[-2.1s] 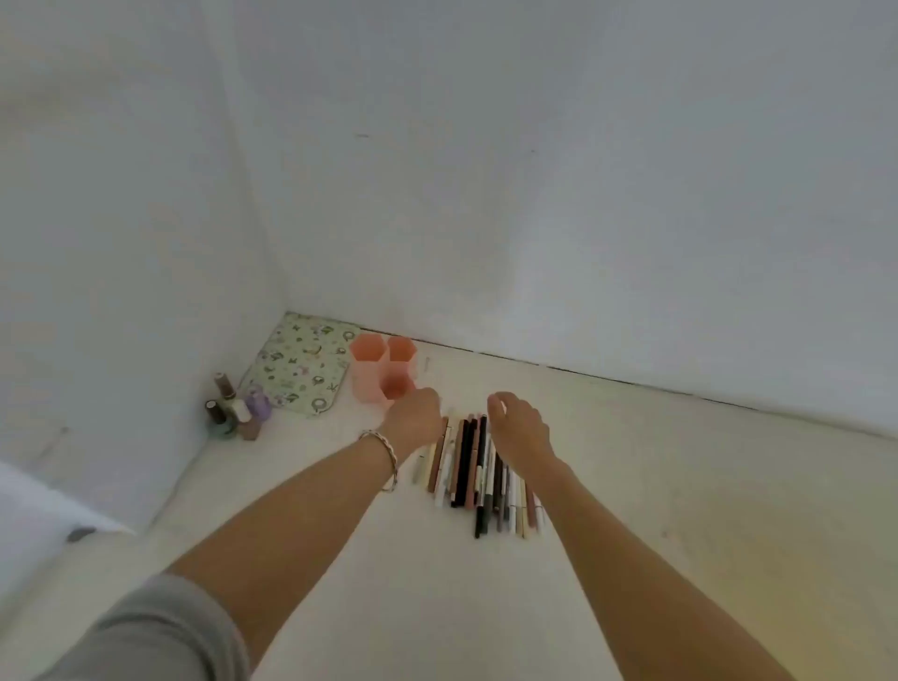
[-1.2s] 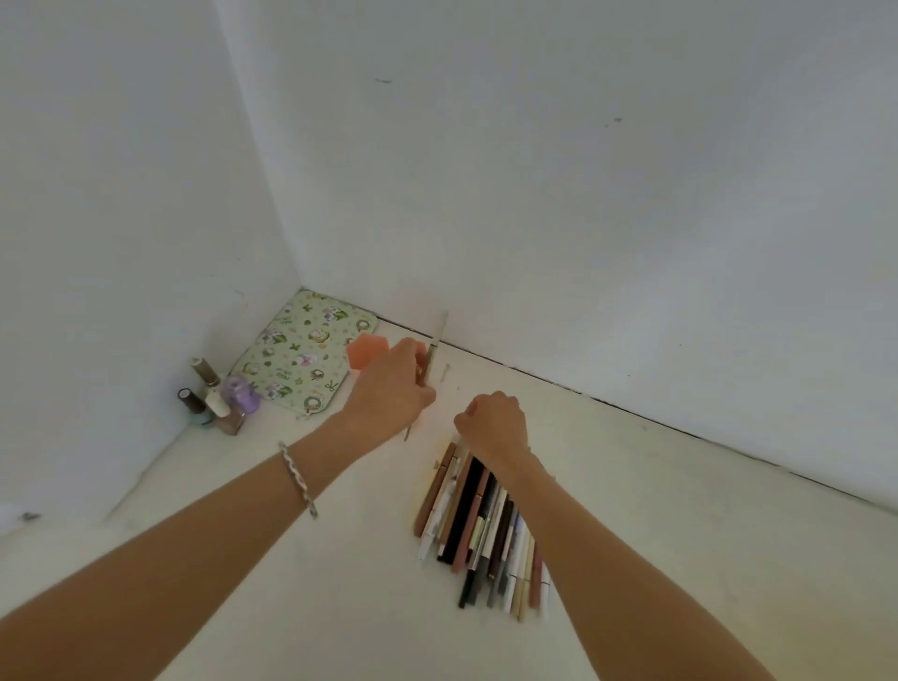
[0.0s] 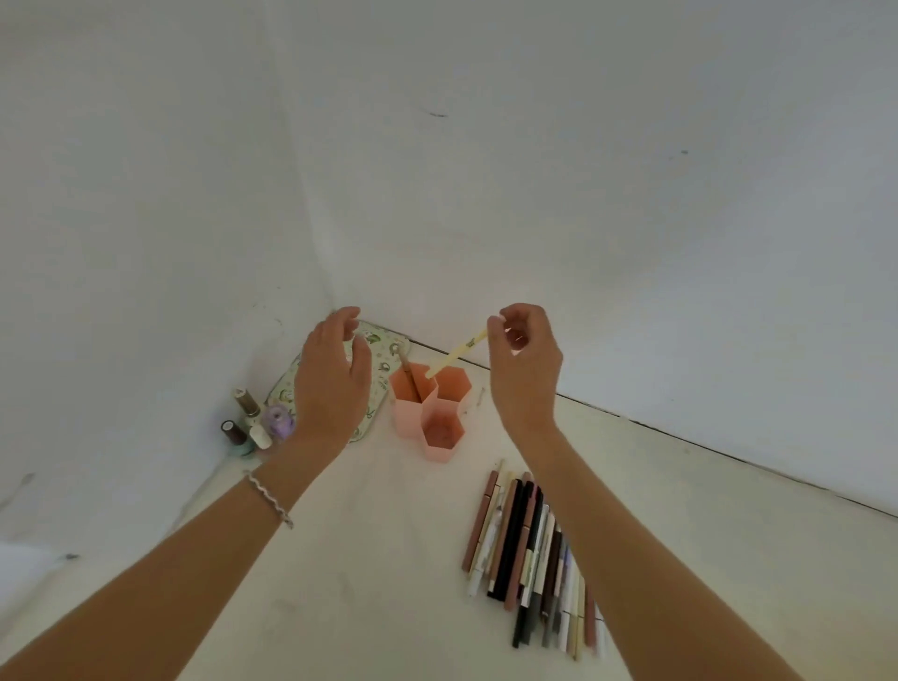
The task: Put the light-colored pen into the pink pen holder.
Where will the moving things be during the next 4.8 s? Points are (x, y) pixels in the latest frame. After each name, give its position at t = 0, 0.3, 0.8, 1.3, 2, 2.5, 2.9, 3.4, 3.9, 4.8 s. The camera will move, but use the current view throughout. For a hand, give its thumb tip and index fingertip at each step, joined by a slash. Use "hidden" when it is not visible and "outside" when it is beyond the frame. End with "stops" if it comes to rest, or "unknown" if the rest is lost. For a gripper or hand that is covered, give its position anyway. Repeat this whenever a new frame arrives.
pale yellow pen: (456, 352) (435, 364) (404, 382) (404, 382) hidden hidden hidden hidden hidden hidden
rose-brown pen: (480, 521) (480, 521) (472, 539) (486, 434) hidden hidden hidden hidden hidden hidden
cream pen: (490, 521) (490, 521) hidden hidden (510, 369) hidden hidden hidden hidden hidden
slim white pen: hidden hidden hidden hidden (454, 535) (454, 535) (473, 494) (495, 445) (409, 340) hidden
yellow-beige pen: hidden hidden hidden hidden (482, 527) (482, 527) (482, 527) (482, 527) (544, 421) hidden
left hand: (353, 338)/(357, 312) (417, 391)/(427, 387) (481, 487)/(480, 469) (490, 400)/(485, 374) (403, 360)/(407, 337) (363, 371)/(377, 357) (445, 486)/(431, 465) (473, 392)/(473, 361) (389, 319)/(372, 276) (464, 490)/(462, 476)
right hand: (498, 322)/(500, 319) (453, 365)/(455, 350) (576, 411)/(563, 397) (499, 453)/(512, 466) (552, 343)/(560, 323) (448, 363)/(444, 338) (549, 395)/(538, 366) (488, 458)/(503, 474) (562, 358)/(560, 356) (527, 374)/(521, 348)

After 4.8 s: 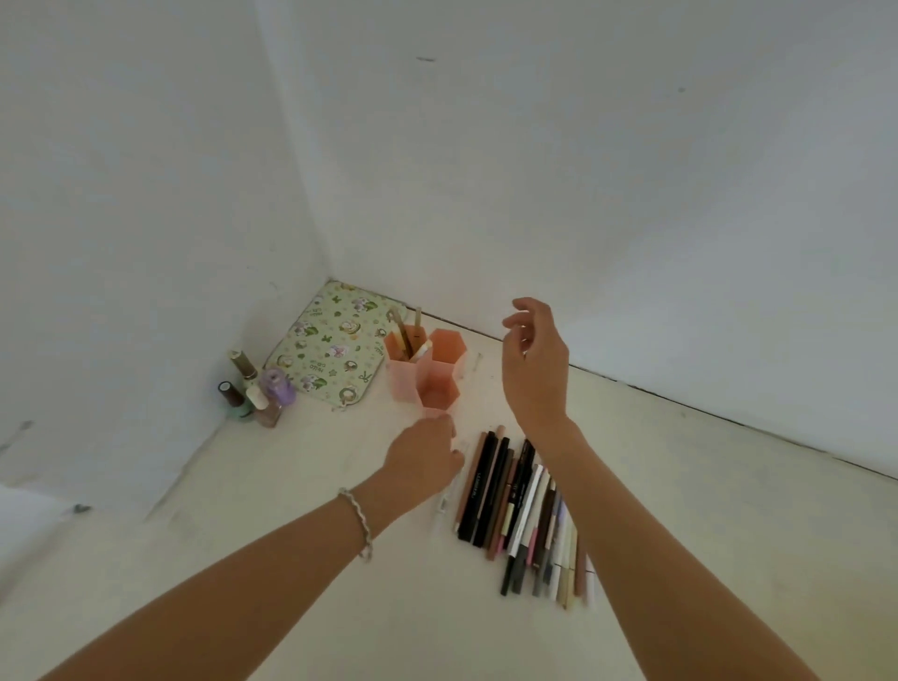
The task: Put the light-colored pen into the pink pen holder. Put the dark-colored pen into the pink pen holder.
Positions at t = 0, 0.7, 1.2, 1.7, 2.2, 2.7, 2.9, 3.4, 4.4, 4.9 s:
white pen with clear cap: (448, 494) (451, 368) (382, 301) hidden hidden hidden hidden hidden hidden hidden
black pen: (477, 486) (477, 486) (514, 370) (457, 295) (407, 345) (407, 345) hidden hidden hidden hidden
rose-brown pencil with silver tip: (469, 482) (469, 482) (469, 482) (469, 482) (469, 482) (489, 395) (470, 383) (386, 308) hidden hidden
black pen with lettering: hidden hidden (474, 482) (474, 482) (474, 482) (474, 482) (474, 482) (504, 395) (425, 347) (425, 347)
peach pen: hidden hidden (485, 475) (485, 475) (485, 475) (485, 475) (485, 475) (485, 475) (485, 475) (496, 457)
left hand: (458, 450)/(456, 437) (457, 367)/(463, 340) (369, 283)/(353, 259) (328, 321)/(340, 300) (442, 432)/(437, 438) (480, 403)/(475, 407) (465, 374)/(453, 307) (377, 297)/(343, 252) (408, 370)/(420, 361) (495, 459)/(486, 438)
right hand: (519, 332)/(512, 306) (486, 430)/(498, 446) (550, 329)/(543, 336) (491, 283)/(494, 266) (528, 343)/(520, 314) (512, 406)/(517, 422) (480, 433)/(496, 445) (522, 361)/(517, 374) (471, 326)/(462, 313) (568, 376)/(553, 359)

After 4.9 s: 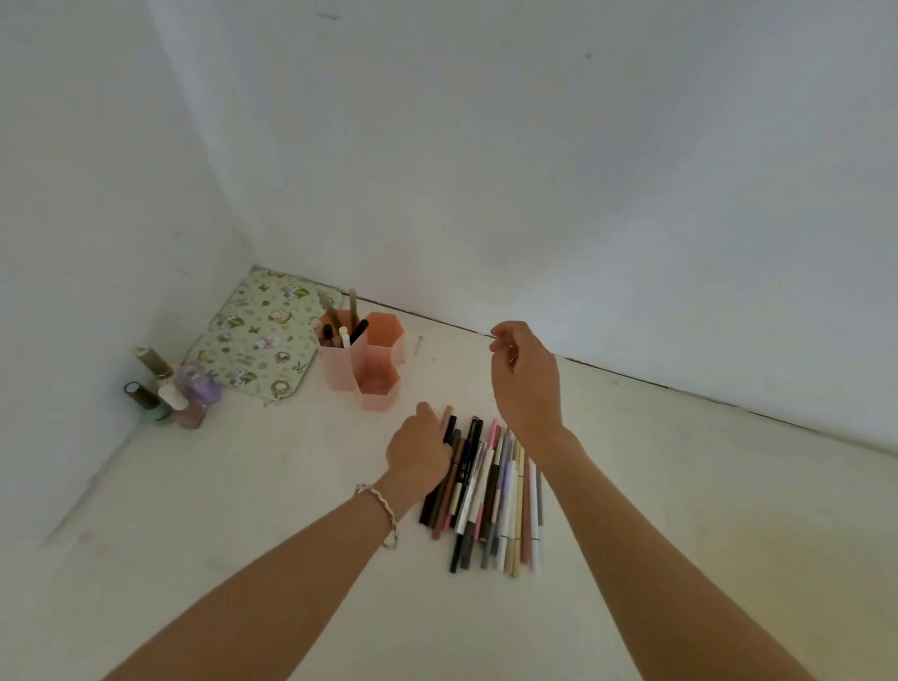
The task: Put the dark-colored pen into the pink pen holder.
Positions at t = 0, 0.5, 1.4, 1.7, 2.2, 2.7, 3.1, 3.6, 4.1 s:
peach pen: (441, 438) (402, 358) hidden hidden hidden hidden hidden hidden hidden
black pen with white label: (436, 475) (436, 475) (417, 271) (368, 256) hidden hidden hidden hidden hidden
gray-brown pen: (437, 478) (437, 478) (437, 478) (437, 478) (437, 478) (437, 478) (422, 386) (336, 291) hidden
black pen with cream cap: hidden hidden (457, 467) (457, 467) (457, 467) (457, 467) (457, 467) (466, 364) (397, 266)
left hand: (441, 441)/(431, 421) (410, 350)/(383, 285) (331, 306)/(330, 289) (257, 298)/(257, 267) (413, 402)/(419, 390) (443, 439)/(433, 426) (430, 389)/(426, 377) (325, 269)/(307, 230) (284, 309)/(289, 284)
right hand: (505, 351)/(490, 336) (449, 410)/(452, 405) (492, 253)/(493, 233) (437, 245)/(434, 229) (447, 303)/(434, 277) (518, 356)/(500, 342) (469, 405)/(486, 420) (494, 317)/(486, 332) (438, 246)/(445, 234)

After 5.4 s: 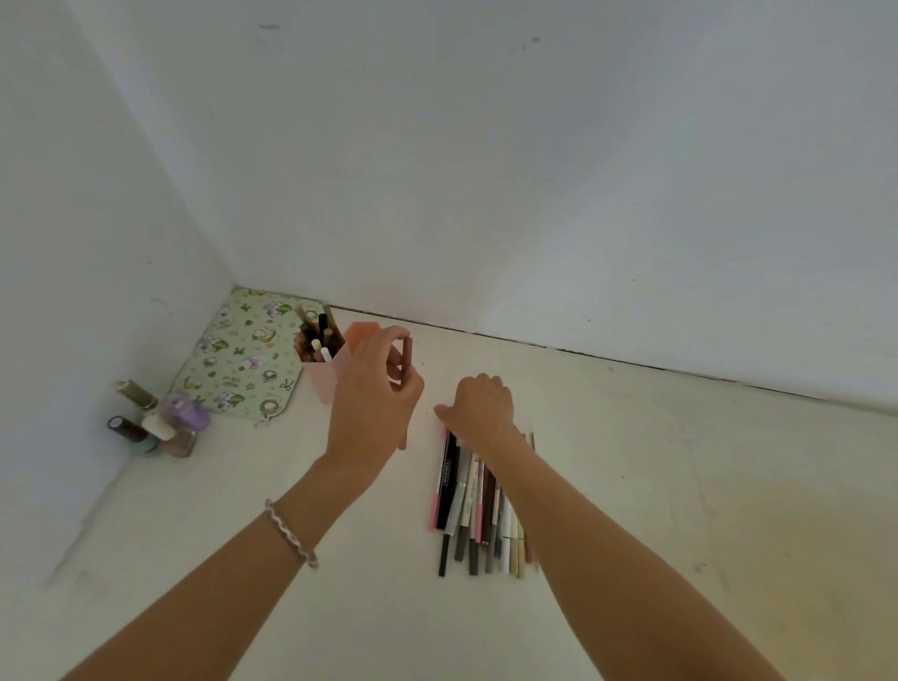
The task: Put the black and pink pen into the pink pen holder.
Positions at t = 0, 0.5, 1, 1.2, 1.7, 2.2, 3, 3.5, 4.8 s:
reddish-brown pen: (406, 390) (251, 269) hidden hidden hidden hidden hidden hidden hidden
pink and silver pen: (438, 480) (456, 348) (379, 271) (338, 293) (328, 332) hidden hidden hidden hidden
thick black pen: (448, 482) (448, 482) (448, 482) (448, 482) (448, 482) (425, 410) (421, 410) (266, 293) hidden
light gray pen: hidden (460, 489) (460, 489) (460, 489) (460, 489) (460, 489) (460, 489) (455, 337) hidden
left hand: (409, 367)/(412, 339) (246, 258)/(217, 218) (224, 316)/(223, 287) (200, 310)/(201, 277) (434, 426)/(432, 411) (432, 379)/(424, 349) (427, 376)/(419, 343) (248, 276)/(221, 233) (330, 366)/(339, 357)
right hand: (445, 401)/(463, 409) (492, 289)/(489, 285) (434, 242)/(435, 225) (369, 261)/(365, 247) (473, 315)/(457, 291) (473, 399)/(479, 414) (463, 428)/(476, 437) (482, 288)/(481, 291) (394, 308)/(382, 293)

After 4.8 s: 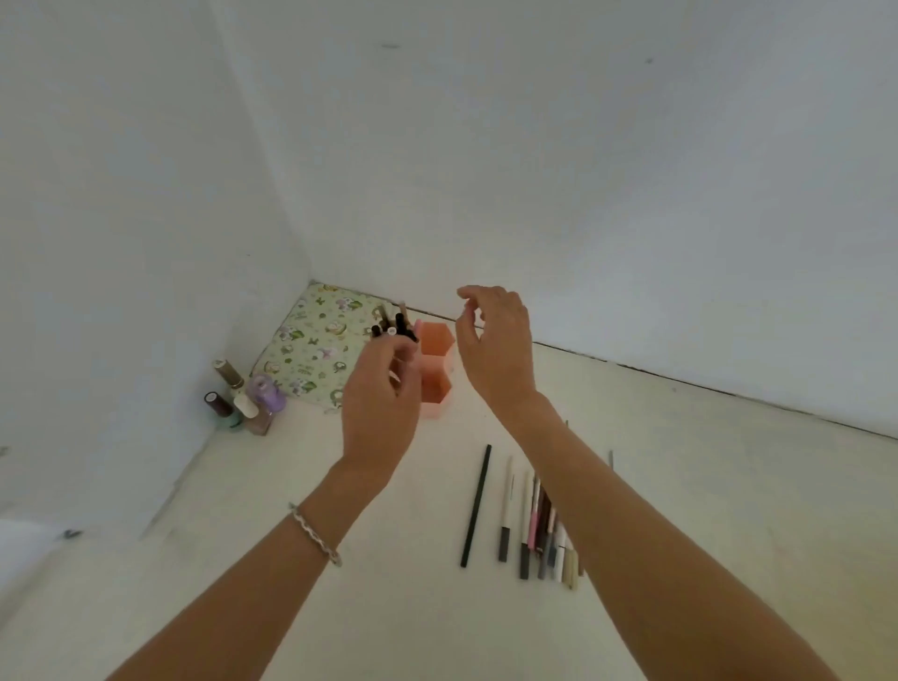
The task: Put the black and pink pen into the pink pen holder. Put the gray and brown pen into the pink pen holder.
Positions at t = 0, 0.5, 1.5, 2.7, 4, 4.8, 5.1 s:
thin dark green pencil: (476, 506) (480, 475) (363, 293) hidden hidden hidden hidden
white pen with gray cap: (507, 508) (507, 508) (508, 325) (428, 295) hidden hidden hidden
white pen with gray cap: (526, 525) (526, 525) (526, 525) (526, 525) (517, 523) (430, 311) (432, 309)
pink and silver pen: (535, 503) (535, 503) (535, 503) (535, 503) (535, 503) (512, 413) (533, 316)
left hand: (410, 362)/(419, 354) (484, 440)/(483, 417) (351, 277)/(337, 237) (310, 311)/(317, 288) (521, 468)/(521, 456) (421, 286)/(422, 261) (431, 279)/(434, 267)
right hand: (472, 311)/(460, 296) (545, 393)/(540, 401) (538, 286)/(534, 279) (456, 283)/(453, 266) (609, 387)/(592, 365) (534, 357)/(534, 375) (580, 275)/(567, 282)

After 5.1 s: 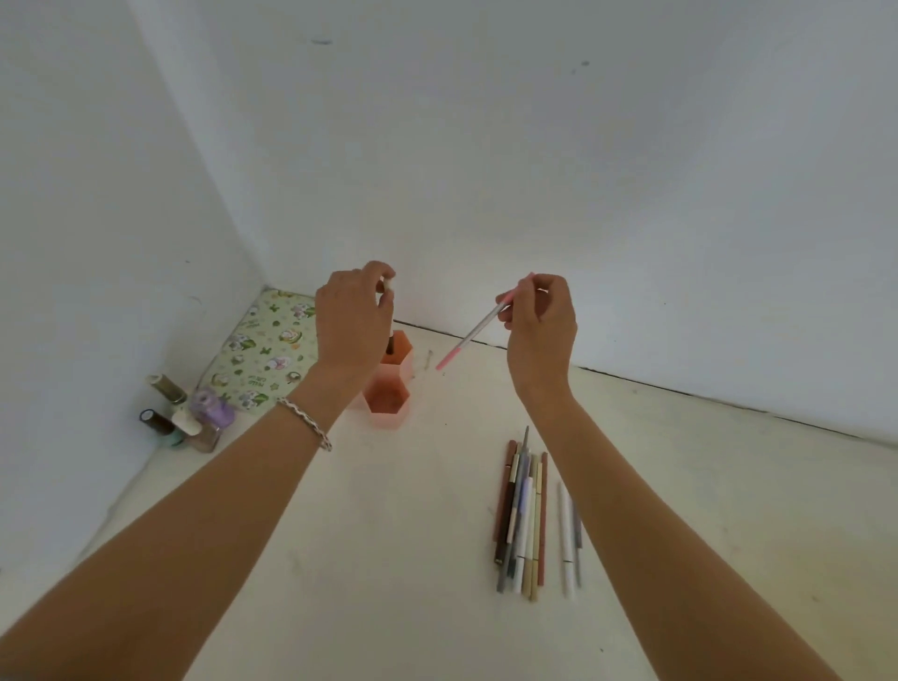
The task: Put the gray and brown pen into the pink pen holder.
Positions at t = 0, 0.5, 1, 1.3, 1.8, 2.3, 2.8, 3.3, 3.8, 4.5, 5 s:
white pen with gray cap: (386, 316) (390, 358) (390, 358) (390, 358) (390, 358) (390, 358) (390, 358) hidden hidden hidden hidden
pink and silver pen: (484, 323) (418, 318) (404, 318) stops
brown pen: (504, 490) (504, 490) (504, 490) (507, 490) (494, 445) (461, 390) (378, 295) (377, 339) stops
silver-gray pen: (519, 480) (519, 480) (519, 480) (519, 480) (519, 480) (509, 495) (506, 346) (414, 326) (403, 357) stops
dark brown pen with silver cap: (507, 510) (507, 510) (507, 510) (507, 510) (507, 510) (507, 510) (507, 510) (507, 510) (424, 480) (436, 356) hidden
gray pencil: hidden hidden (432, 516) (432, 516) (432, 516) (432, 516) (432, 516) (432, 516) (432, 516) (451, 496) (473, 324)
left hand: (384, 285)/(387, 273) (338, 273)/(351, 243) (497, 447)/(491, 443) (507, 439)/(492, 445) (503, 400)/(492, 416) (459, 341)/(452, 340) (366, 264)/(370, 253) (329, 258)/(346, 243) (426, 456)/(423, 447) (439, 333)/(429, 278) (372, 288)/(372, 291)
right hand: (532, 281)/(520, 287) (439, 296)/(431, 297) (548, 332)/(539, 307) (580, 370)/(568, 352) (585, 391)/(571, 382) (520, 432)/(526, 445) (552, 314)/(540, 313) (443, 305)/(433, 302) (514, 339)/(511, 307) (476, 449)/(473, 450) (506, 296)/(512, 285)

